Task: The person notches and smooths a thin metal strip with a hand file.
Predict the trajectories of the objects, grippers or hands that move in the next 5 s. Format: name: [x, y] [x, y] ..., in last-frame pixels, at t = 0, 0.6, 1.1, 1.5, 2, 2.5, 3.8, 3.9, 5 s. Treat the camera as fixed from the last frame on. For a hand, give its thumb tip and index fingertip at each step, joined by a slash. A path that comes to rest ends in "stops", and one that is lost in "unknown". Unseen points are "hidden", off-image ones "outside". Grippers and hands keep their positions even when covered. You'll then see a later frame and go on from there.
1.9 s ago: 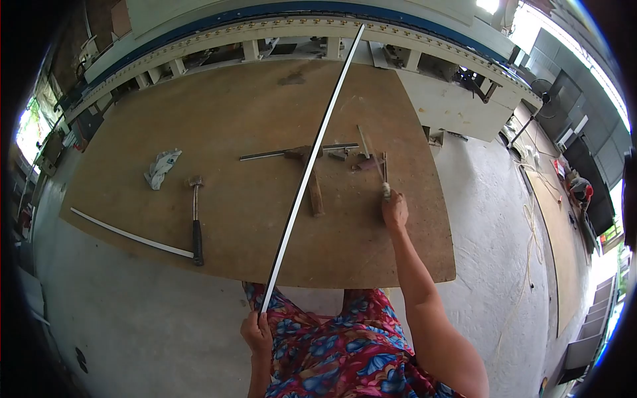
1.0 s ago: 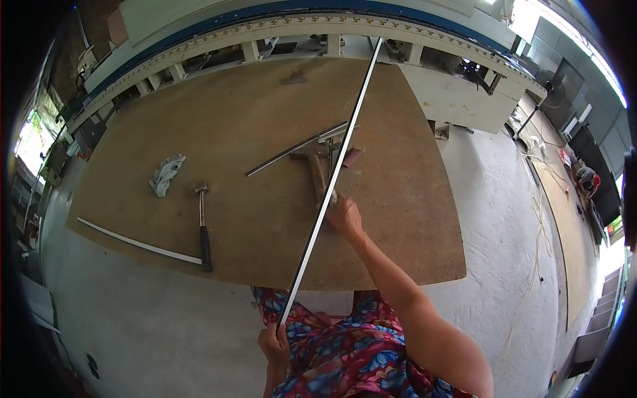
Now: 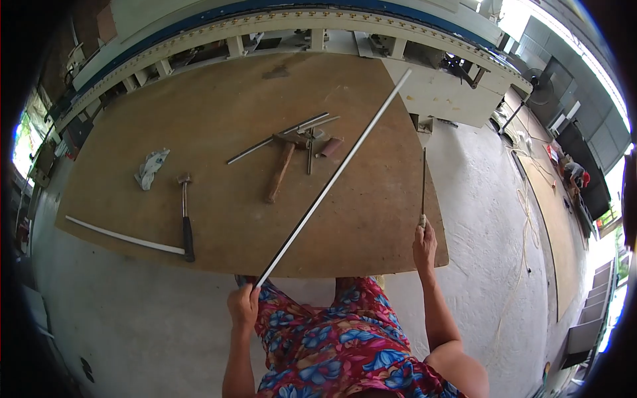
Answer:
long thin metal strip: [335, 176] [339, 188] [339, 192] [336, 194] [338, 192] [340, 192] [350, 187] stops
hand file with pale handle: [424, 197] [313, 244] [316, 245] [316, 244] [302, 232] [305, 234] [334, 237] [331, 234] [321, 245]
left hand: [258, 287]/[252, 294] [271, 243]/[266, 242] [284, 239]/[280, 230] [294, 230]/[291, 226] stops
right hand: [417, 226]/[421, 217] [341, 276]/[334, 256] [340, 275]/[334, 257] [340, 276]/[334, 258] [328, 265]/[322, 247] [331, 268]/[325, 248] [357, 277]/[354, 257] [352, 270]/[348, 250] [344, 278]/[339, 257]

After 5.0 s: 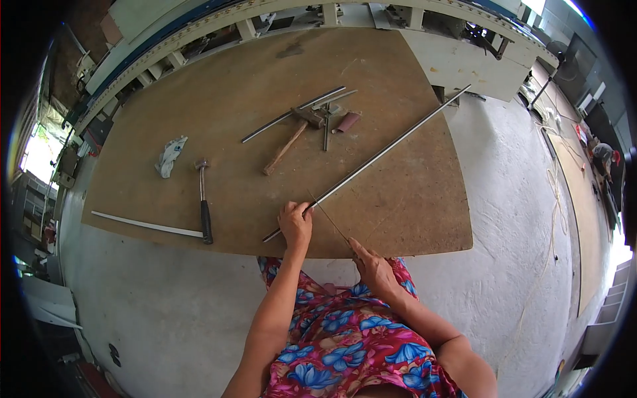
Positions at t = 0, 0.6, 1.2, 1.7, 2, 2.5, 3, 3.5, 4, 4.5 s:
hand file with pale handle: [335, 226] [335, 224] [330, 214] [327, 217] [335, 228] [336, 231] [352, 214] [325, 231] [303, 206] [318, 221]
right hand: [359, 260]/[354, 239] [358, 256]/[351, 236] [348, 244]/[342, 225] [344, 243]/[338, 222] [353, 255]/[347, 235] [357, 261]/[350, 239] [374, 252]/[369, 228] [350, 264]/[345, 241] [328, 237]/[321, 217] [338, 249]/[332, 229]

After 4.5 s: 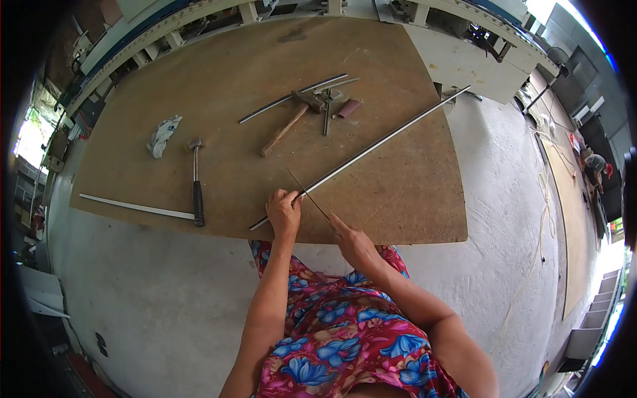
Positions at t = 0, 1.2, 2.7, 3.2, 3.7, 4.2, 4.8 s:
hand file with pale handle: [317, 205] [355, 218] [339, 166] [357, 194] [356, 197] [353, 191] [357, 198]
left hand: [299, 198]/[297, 193] [300, 198]/[297, 192] [329, 178]/[329, 171] stops
right hand: [337, 235]/[331, 214] [375, 255]/[373, 232] [362, 199]/[358, 180] [375, 225]/[371, 206] [374, 226]/[369, 208] [370, 220]/[368, 202] [375, 230]/[372, 211]

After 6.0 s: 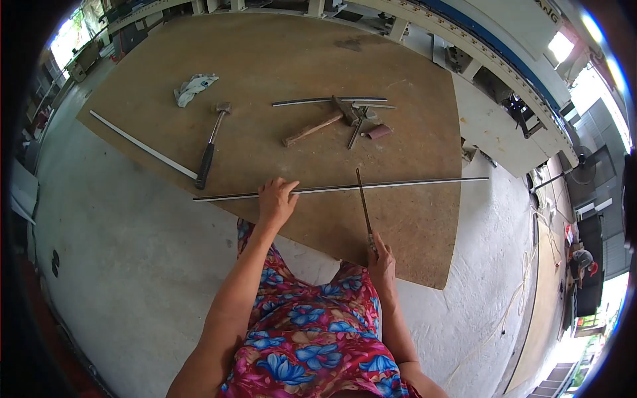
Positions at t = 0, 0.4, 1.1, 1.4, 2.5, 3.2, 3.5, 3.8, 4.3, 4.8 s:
long thin metal strip: [344, 187] [346, 189] [347, 188] [344, 188] [342, 188] [344, 189] [344, 188] [329, 190] [315, 191] [315, 190]
hand file with pale handle: [366, 215] [367, 216] [360, 183] [367, 215] [366, 222] [371, 241] [383, 219] [378, 217] [361, 214] [360, 215]
left hand: [296, 196]/[297, 183] [349, 193]/[353, 179] [352, 189]/[352, 185] [351, 189]/[352, 185] [351, 189]/[352, 185] [353, 189]/[353, 184] [349, 189]/[349, 184] [319, 193]/[320, 187] [303, 194]/[304, 183] [347, 190]/[347, 185]
right hand: [373, 251]/[376, 231] [371, 252]/[375, 234] [366, 219]/[369, 200] [372, 250]/[376, 231] [369, 253]/[375, 236] [376, 278]/[381, 257] [380, 265]/[389, 243] [381, 260]/[387, 240] [370, 254]/[373, 235] [367, 255]/[371, 238]

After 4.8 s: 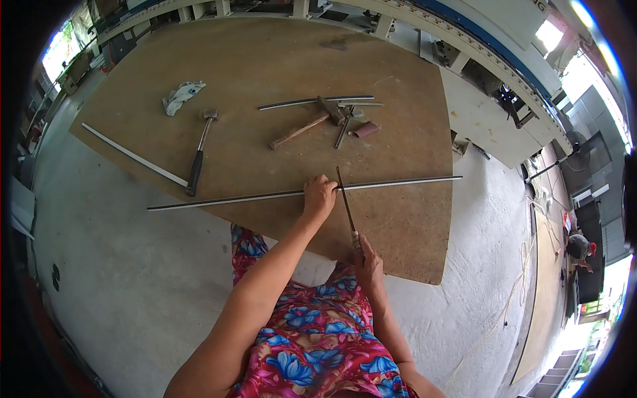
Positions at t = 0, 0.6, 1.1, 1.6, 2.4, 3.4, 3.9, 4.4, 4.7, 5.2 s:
long thin metal strip: [304, 192] [304, 192] [302, 193] [300, 193] [304, 193] [325, 189] [326, 190] [322, 190] [315, 192] [287, 194]
hand file with pale handle: [349, 214] [341, 182] [342, 188] [345, 202] [341, 188] [355, 224] [369, 219] [374, 219] [371, 220] [362, 226]
left hand: [335, 190]/[335, 185] [336, 190]/[335, 186] [336, 189]/[336, 186] [336, 189]/[335, 187] [336, 189]/[335, 186] [334, 190]/[333, 185] [335, 191]/[337, 184] [331, 192]/[332, 186] [314, 194]/[316, 189] [302, 195]/[305, 186]
right hand: [358, 254]/[362, 237] [350, 222]/[353, 204] [354, 231]/[356, 212] [354, 242]/[358, 223] [351, 229]/[353, 210] [361, 263]/[367, 244] [370, 260]/[377, 243] [377, 258]/[382, 241] [375, 260]/[380, 241] [369, 263]/[370, 246]

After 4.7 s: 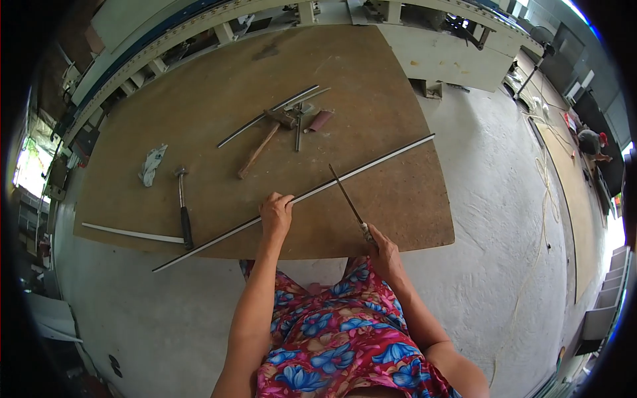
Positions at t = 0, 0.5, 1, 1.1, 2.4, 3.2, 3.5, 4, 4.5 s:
long thin metal strip: [292, 202] [266, 215] [277, 210] stops
hand file with pale handle: [352, 207] [345, 216] [344, 215] [344, 214] [338, 202] [342, 214] [324, 181] [351, 227] [371, 203]
left hand: [291, 204]/[291, 198] [280, 210]/[278, 201] [320, 194]/[319, 184] [321, 192]/[319, 183] [323, 188]/[321, 186] [323, 188]/[321, 185] [323, 188]/[321, 186] [325, 188]/[322, 185] [320, 193]/[317, 188]
right hand: [372, 245]/[370, 225] [366, 251]/[361, 233] [366, 251]/[363, 231] [366, 251]/[362, 231] [359, 241]/[356, 219] [361, 250]/[357, 228] [348, 220]/[344, 197] [371, 262]/[368, 240] [386, 246]/[386, 225]

